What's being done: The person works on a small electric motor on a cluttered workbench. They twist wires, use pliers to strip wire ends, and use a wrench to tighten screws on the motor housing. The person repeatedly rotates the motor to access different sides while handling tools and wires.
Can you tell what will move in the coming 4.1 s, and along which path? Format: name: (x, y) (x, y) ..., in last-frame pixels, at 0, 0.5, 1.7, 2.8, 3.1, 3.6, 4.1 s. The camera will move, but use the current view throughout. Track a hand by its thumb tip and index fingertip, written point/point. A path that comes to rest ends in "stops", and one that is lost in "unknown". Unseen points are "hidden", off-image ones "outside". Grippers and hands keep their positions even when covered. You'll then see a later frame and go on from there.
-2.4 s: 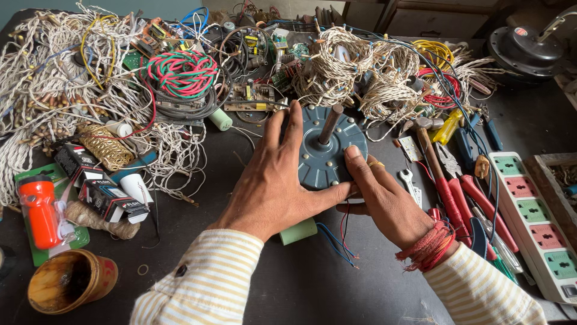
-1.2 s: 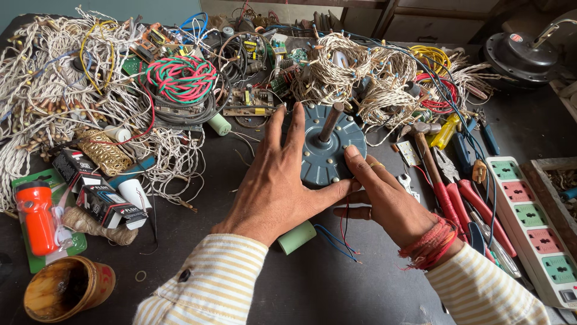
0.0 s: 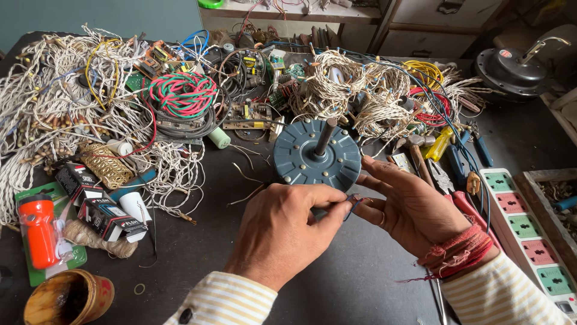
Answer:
green capacitor with blue wires: hidden (300, 274) (292, 271) hidden hidden (261, 268) hidden
left hand: (349, 205)/(342, 199) (342, 210)/(334, 205) (341, 197)/(334, 199) (338, 202)/(331, 203) (335, 194)/(328, 198) (323, 182)/(320, 184) (336, 208)/(326, 214)
right hand: (379, 163)/(355, 161) (373, 176)/(364, 190) (362, 199)/(355, 193) (368, 204)/(360, 191) (370, 188)/(362, 194) (344, 215)/(342, 231) (360, 210)/(349, 215)

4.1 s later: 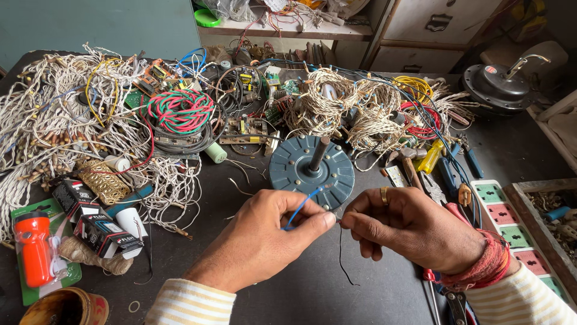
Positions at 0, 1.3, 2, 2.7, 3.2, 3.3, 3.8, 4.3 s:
green capacitor with blue wires: hidden hidden hidden hidden (198, 214) (192, 213) (132, 155) hidden
left hand: (330, 220)/(320, 226) (329, 213)/(324, 214) (326, 205)/(321, 209) (221, 181)/(210, 178) (192, 175)/(188, 160) (181, 165)/(175, 158) (116, 133)/(115, 126) (235, 153)/(181, 112)
right hand: (354, 221)/(344, 226) (349, 213)/(343, 221) (345, 222)/(343, 213) (361, 180)/(353, 174) (354, 184)/(348, 165) (354, 185)/(348, 168) (352, 186)/(347, 169) (350, 184)/(343, 171)

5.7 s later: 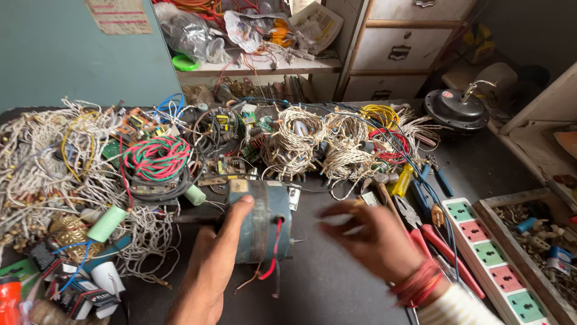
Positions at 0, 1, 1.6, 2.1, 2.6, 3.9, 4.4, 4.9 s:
blue-grey electric motor: (259, 221) (244, 215) (248, 208) (247, 212) (241, 224) (243, 219) (242, 220) (239, 223)
small steel wrench: hidden (388, 244) (388, 244) (383, 238) (373, 189) (283, 222) stops
left hand: (244, 197)/(249, 210) (226, 225)/(226, 199) (238, 197)/(218, 225) (237, 197)/(216, 241) (246, 212)/(228, 175) (265, 258)/(229, 175) (262, 263)/(231, 171) (266, 268)/(237, 174)
right hand: (324, 233)/(319, 216) (423, 256)/(435, 252) (406, 254)/(422, 249) (383, 251)/(405, 245) (404, 170)/(399, 173) (293, 200)/(294, 164) (271, 191)/(271, 158) (294, 206)/(294, 184)

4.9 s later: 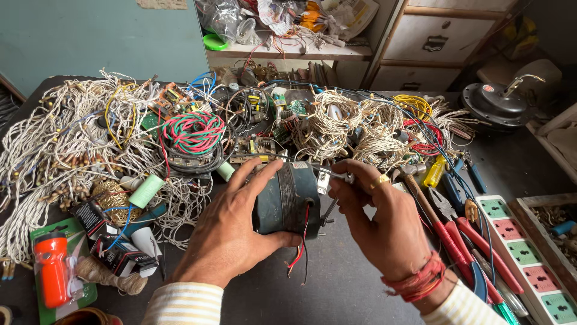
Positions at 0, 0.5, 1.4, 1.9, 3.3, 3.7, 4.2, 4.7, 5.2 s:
small steel wrench: (334, 200) (353, 231) hidden hidden hidden (361, 220) (363, 219) (358, 219) (359, 220)
left hand: (304, 247)/(279, 155) (305, 246)/(281, 155) (299, 234)/(276, 150) (299, 238)/(277, 154) (296, 244)/(256, 168) (280, 233)/(256, 162) (279, 235)/(257, 166) stops
right hand: (336, 190)/(337, 168) (338, 230)/(342, 209) (395, 209)/(390, 199) (365, 183)/(346, 180) (331, 231)/(332, 219) (325, 229)/(326, 220) (334, 223)/(327, 206) (330, 230)/(326, 218) (329, 221)/(326, 227)

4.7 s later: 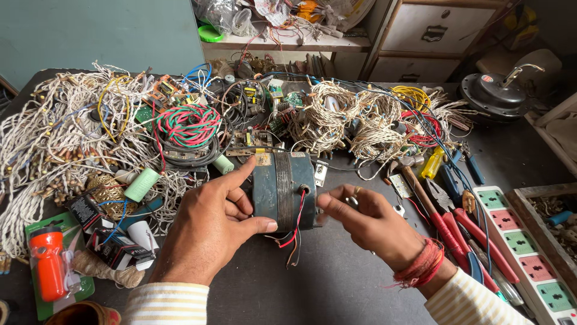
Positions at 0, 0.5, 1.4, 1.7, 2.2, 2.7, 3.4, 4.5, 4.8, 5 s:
small steel wrench: (354, 206) (357, 207) (359, 208) (362, 212) (358, 214) (364, 206) (365, 207) (367, 207) stops
right hand: (328, 218)/(323, 206) (326, 210)/(324, 215) (332, 209)/(326, 224) (327, 214)/(320, 210) (338, 217)/(326, 224) (338, 213)/(324, 206) (334, 206)/(329, 217) (329, 207)/(323, 208) (337, 212)/(331, 209) (336, 216)/(330, 207)

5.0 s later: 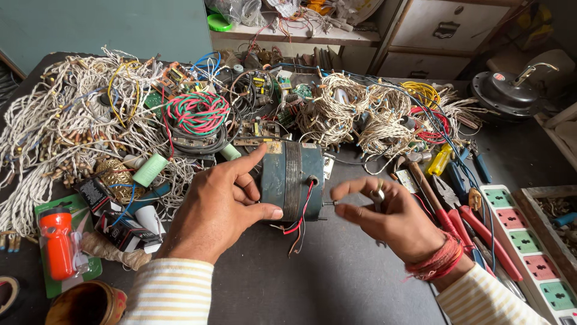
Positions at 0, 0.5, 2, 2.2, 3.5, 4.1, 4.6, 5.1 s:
small steel wrench: (378, 204) (377, 208) (380, 211) (377, 213) (371, 211) (358, 232) (407, 257) (385, 209)
left hand: (278, 216)/(265, 143) (278, 217)/(265, 145) (276, 217)/(264, 146) (276, 217)/(265, 146) (277, 218)/(265, 146) (277, 217)/(267, 143) (272, 216)/(265, 147) (265, 209)/(257, 184)
right hand: (343, 209)/(337, 201) (341, 214)/(335, 203) (337, 214)/(335, 205) (338, 209)/(332, 202) (327, 213)/(326, 204) (335, 204)/(333, 200) (364, 231)/(368, 220) (342, 203)/(343, 205)

